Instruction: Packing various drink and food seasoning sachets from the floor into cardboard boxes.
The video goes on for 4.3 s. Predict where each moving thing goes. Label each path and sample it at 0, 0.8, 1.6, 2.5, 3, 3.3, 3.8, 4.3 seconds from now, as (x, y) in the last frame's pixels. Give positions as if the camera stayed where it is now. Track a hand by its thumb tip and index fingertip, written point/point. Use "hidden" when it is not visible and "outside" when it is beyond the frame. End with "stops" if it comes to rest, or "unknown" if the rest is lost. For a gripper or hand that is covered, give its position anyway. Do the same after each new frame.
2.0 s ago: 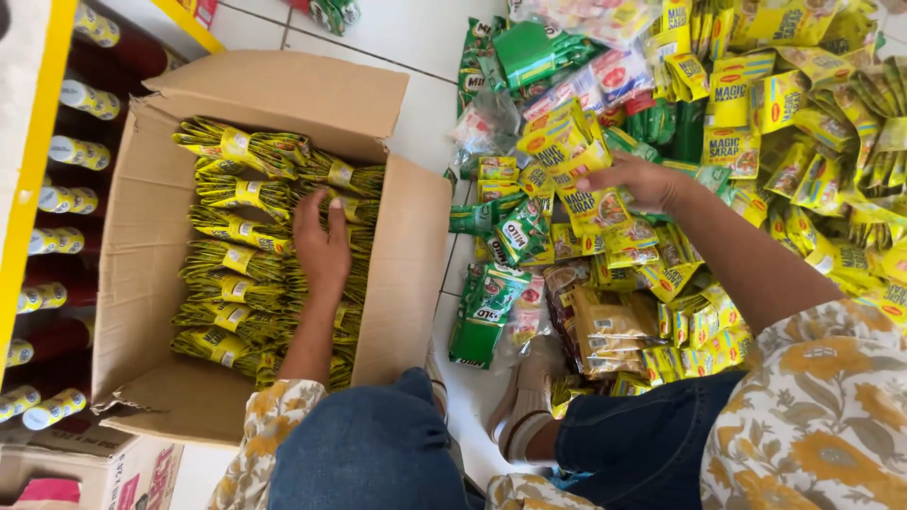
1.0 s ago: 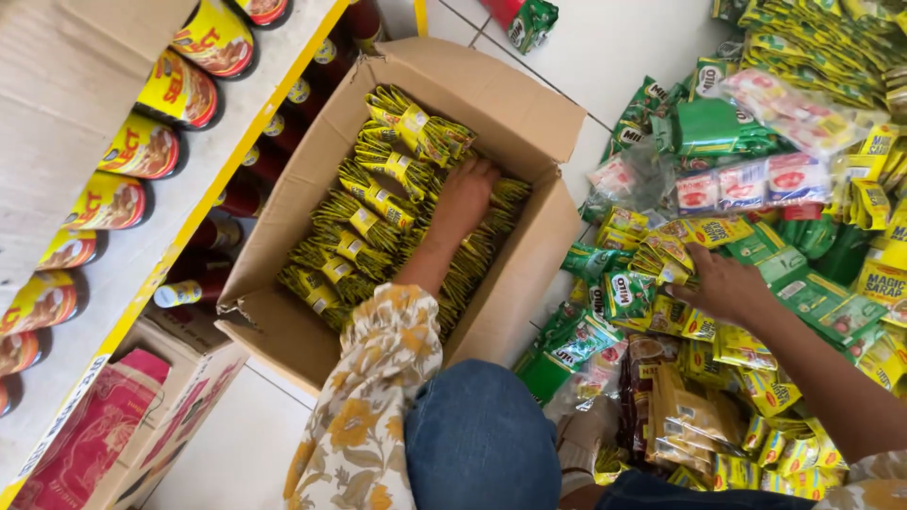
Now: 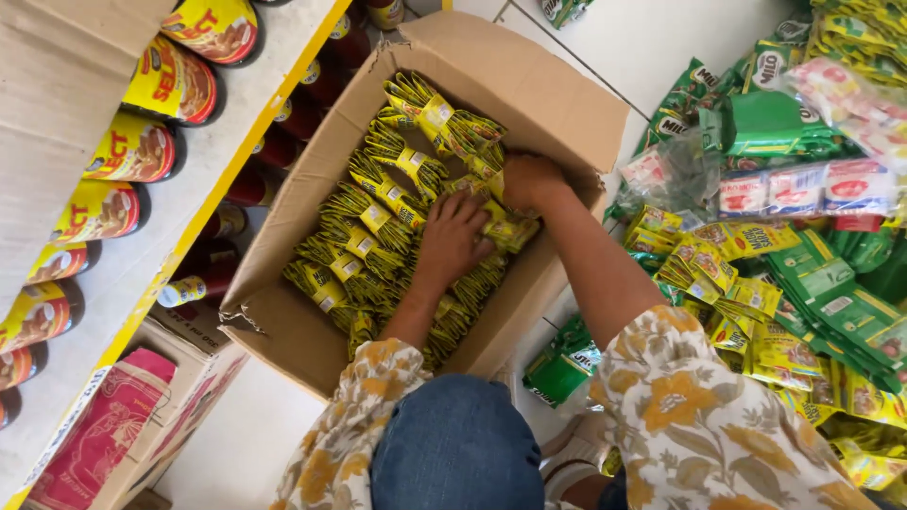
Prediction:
yellow Magic Sarap sachet bundle: (489, 170) (493, 204) (491, 188) (517, 191) stops
yellow Magic Sarap sachet bundle: (503, 227) hidden hidden (488, 250) (474, 265) (490, 258) (494, 223) (494, 223)
left hand: (487, 241)/(485, 214) (492, 239)/(496, 224) (499, 243)/(483, 232) (453, 266)/(452, 242) (457, 243)/(459, 240) (488, 218)/(480, 203) (427, 287)/(435, 274) (443, 279)/(402, 265)
right hand: (515, 192)/(515, 176) (493, 179)/(500, 163) (522, 179)/(524, 172) (488, 231)/(485, 214) (483, 222)/(489, 215) (489, 234)/(481, 229) (480, 265)/(484, 261) (463, 260)/(463, 248)

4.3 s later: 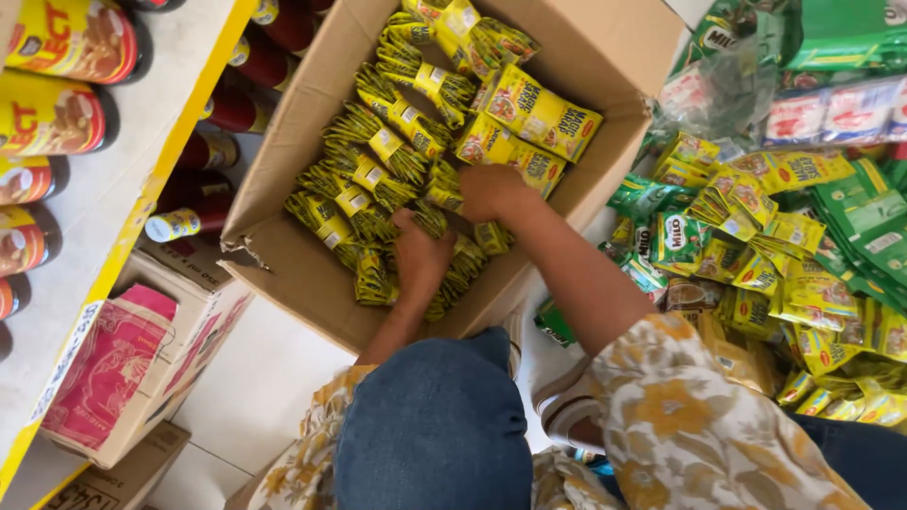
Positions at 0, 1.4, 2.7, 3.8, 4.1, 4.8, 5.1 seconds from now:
yellow Magic Sarap sachet bundle: (468, 208) (470, 217) (422, 255) stops
yellow Magic Sarap sachet bundle: (461, 255) (461, 255) (420, 296) (433, 284) (430, 305) stops
yellow Magic Sarap sachet bundle: (468, 28) (468, 28) (468, 28) (468, 28) (438, 71) (313, 304) (331, 328)
yellow Magic Sarap sachet bundle: (323, 227) (323, 227) (323, 227) (323, 227) (344, 279) (402, 313) (409, 304)
left hand: (453, 227)/(408, 211) (461, 223)/(452, 227) (435, 244)/(439, 227) (429, 224)/(419, 225) (317, 252)/(323, 237) (399, 297)/(398, 290) (386, 277)/(388, 271)
right hand: (474, 205)/(474, 193) (526, 234)/(528, 196) (466, 322)/(461, 300) (480, 297)/(475, 274) (465, 93)/(478, 29) (435, 269)/(406, 228) (444, 276)/(414, 249)

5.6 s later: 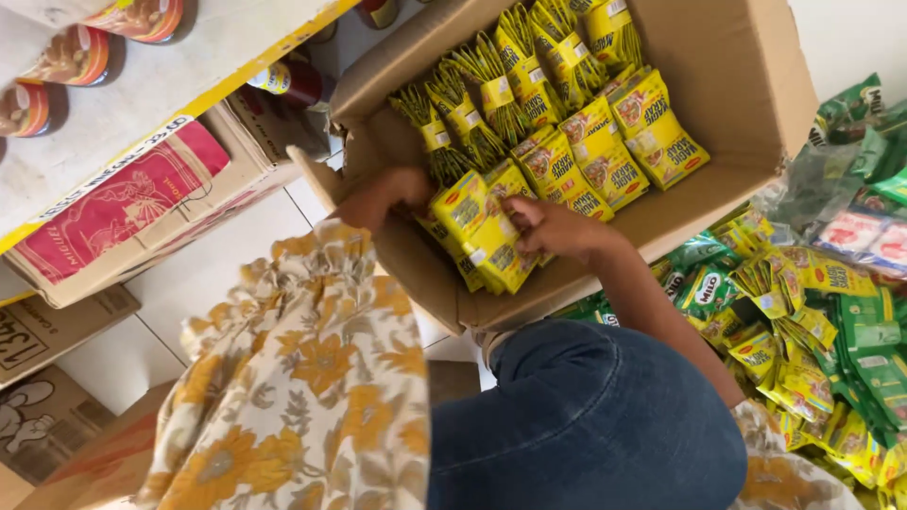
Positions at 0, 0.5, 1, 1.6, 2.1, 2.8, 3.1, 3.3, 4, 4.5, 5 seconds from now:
yellow Magic Sarap sachet bundle: (485, 231) (542, 216) stops
yellow Magic Sarap sachet bundle: (451, 248) (466, 251) (484, 240) stops
yellow Magic Sarap sachet bundle: (431, 132) (431, 132) (416, 147) (415, 136) (416, 135) (420, 164) (418, 137) (421, 144) (436, 170) (388, 118) (378, 136)
yellow Magic Sarap sachet bundle: (465, 116) (465, 116) (452, 117) (457, 113) (467, 92) (405, 130) (390, 147) (389, 145) (398, 134) (395, 110) hidden
yellow Magic Sarap sachet bundle: (496, 93) (496, 93) (496, 93) (496, 93) (496, 93) (496, 93) (496, 93) (496, 93) (478, 83) (437, 100) (428, 116)
yellow Magic Sarap sachet bundle: (530, 74) (530, 74) (530, 74) (530, 74) (530, 74) (530, 74) (530, 74) (530, 74) (530, 74) (530, 74) (504, 50)
left hand: (455, 190)/(448, 191) (443, 216)/(444, 216) (428, 150)/(415, 147) (411, 143)/(402, 138) (419, 143)/(435, 170) (387, 165)/(372, 167) (391, 156)/(386, 169) (372, 166)/(396, 169) (407, 162)/(363, 145) (430, 143)/(426, 121) (447, 158)/(399, 122)
right hand: (518, 247)/(497, 211) (487, 285)/(475, 267) (456, 172)/(472, 121) (485, 135)/(490, 103) (472, 152)/(489, 97) (454, 170)/(436, 123) (442, 171)/(443, 137) (429, 186)/(421, 170) (487, 133)/(494, 86) (474, 146)/(458, 115) (504, 110)/(510, 84)

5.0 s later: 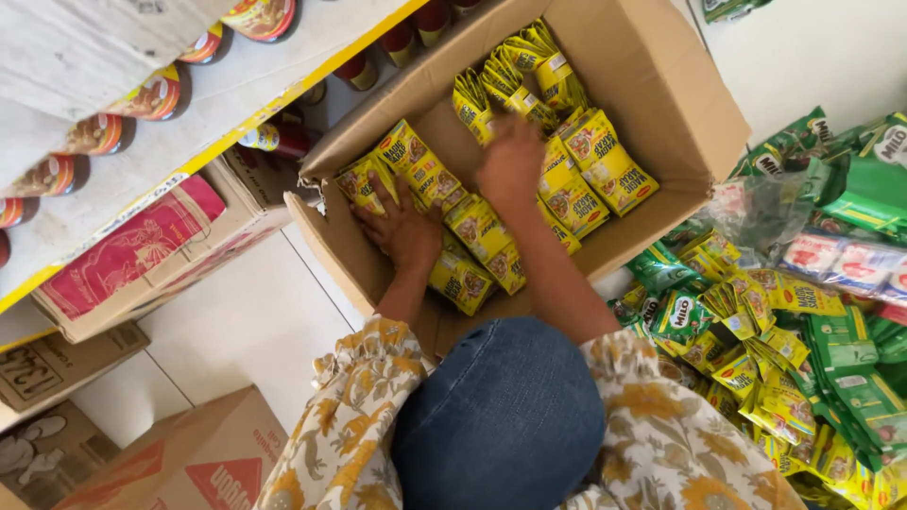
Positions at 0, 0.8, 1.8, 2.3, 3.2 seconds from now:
yellow Magic Sarap sachet bundle: (421, 166) (410, 162) (418, 174) (420, 190) (420, 190)
yellow Magic Sarap sachet bundle: (478, 109) (436, 136) hidden hidden (463, 155)
yellow Magic Sarap sachet bundle: (522, 96) (522, 96) (522, 96) (522, 96) (512, 120)
left hand: (440, 202)/(395, 173) (441, 191)/(399, 148) (414, 167)/(404, 136) (431, 139)/(417, 117) (472, 148)/(425, 157)
right hand: (490, 155)/(494, 132) (441, 183)/(466, 132) (442, 224)/(445, 179) (471, 200)/(480, 189) (539, 136)/(548, 116)

